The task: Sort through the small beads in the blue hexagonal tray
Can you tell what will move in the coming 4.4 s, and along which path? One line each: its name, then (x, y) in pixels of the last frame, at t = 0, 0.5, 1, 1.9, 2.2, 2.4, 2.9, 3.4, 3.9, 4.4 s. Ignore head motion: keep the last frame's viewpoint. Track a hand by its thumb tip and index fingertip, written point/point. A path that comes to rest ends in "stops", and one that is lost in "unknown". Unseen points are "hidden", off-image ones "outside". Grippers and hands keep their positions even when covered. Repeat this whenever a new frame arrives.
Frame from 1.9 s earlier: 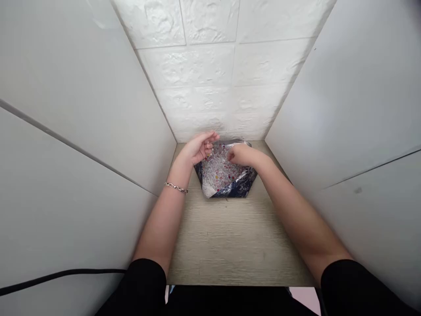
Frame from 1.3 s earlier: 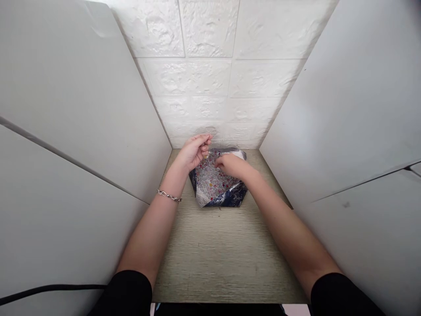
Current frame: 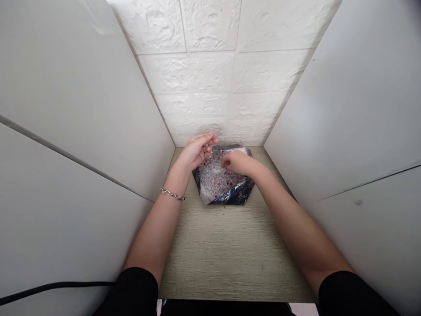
right hand: (229, 168)/(223, 170) (222, 172)/(220, 174) (206, 183)/(204, 183) (232, 176)/(224, 176) (236, 177)/(230, 173) (230, 172)/(221, 175) (221, 174)/(215, 176) (241, 157)/(233, 157) (246, 157)/(236, 155) (244, 160)/(237, 162)

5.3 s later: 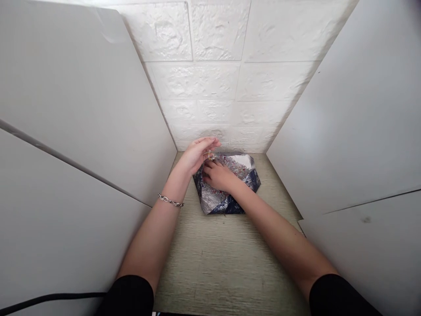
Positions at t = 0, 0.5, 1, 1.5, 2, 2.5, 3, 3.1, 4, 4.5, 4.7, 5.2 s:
string of small beads: (210, 156) (211, 156) (213, 157) (212, 156) (210, 158) (211, 158) (210, 158) (211, 159) (219, 164) (218, 164) stops
left hand: (215, 139)/(217, 141) (214, 138)/(217, 141) (215, 139)/(219, 141) (214, 138)/(217, 140) (211, 137)/(215, 140) (211, 138)/(214, 140) (210, 138)/(214, 139) (210, 138)/(214, 139) (222, 145)/(225, 148) (224, 145)/(227, 149) (221, 144)/(224, 148) (218, 144)/(220, 148)
right hand: (205, 177)/(203, 172) (239, 178)/(233, 180) (237, 165)/(234, 165) (219, 170)/(213, 171) (210, 171)/(204, 172) (209, 172)/(207, 173) (205, 175)/(203, 177) (205, 176)/(203, 177) (231, 156)/(231, 161) (222, 160)/(216, 159) (225, 159)/(224, 163) (227, 163)/(225, 165)

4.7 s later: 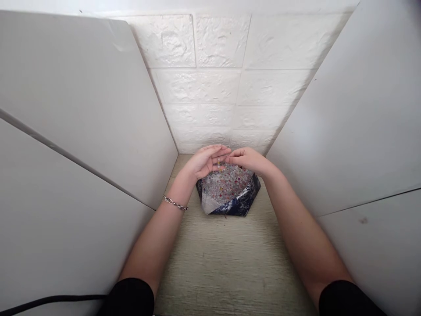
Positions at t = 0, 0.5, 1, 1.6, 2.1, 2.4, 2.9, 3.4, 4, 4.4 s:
left hand: (223, 146)/(225, 150) (219, 146)/(222, 150) (220, 147)/(222, 151) (219, 148)/(220, 152) (218, 150)/(221, 154) (222, 153)/(224, 159) (220, 156)/(226, 161) (221, 162)/(227, 169) (217, 155)/(220, 153) (213, 151)/(218, 148)
right hand: (226, 161)/(225, 165) (228, 165)/(226, 166) (227, 166)/(226, 170) (228, 158)/(228, 160) (231, 153)/(232, 154) (230, 156)/(230, 157) (233, 156)/(233, 157) (234, 154)/(234, 155) (232, 155)/(232, 158) (230, 158)/(230, 162)

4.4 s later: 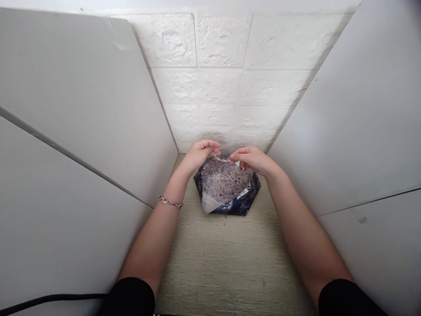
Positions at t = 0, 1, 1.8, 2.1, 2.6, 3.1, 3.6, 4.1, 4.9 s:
string of small beads: (222, 160) (218, 160) (209, 156) (211, 158) (210, 156) (212, 159) stops
left hand: (213, 150)/(219, 148) (225, 149)/(224, 153) (215, 140)/(214, 143) (216, 142)/(216, 145) (216, 141)/(215, 144) (217, 143)/(217, 145) stops

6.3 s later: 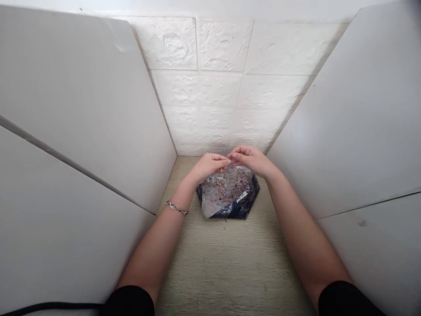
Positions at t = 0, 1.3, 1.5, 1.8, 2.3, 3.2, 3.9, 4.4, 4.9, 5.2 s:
left hand: (233, 163)/(230, 168) (232, 164)/(230, 168) (231, 161)/(230, 164) (233, 159)/(231, 162) (232, 157)/(231, 158) (232, 158)/(230, 160) stops

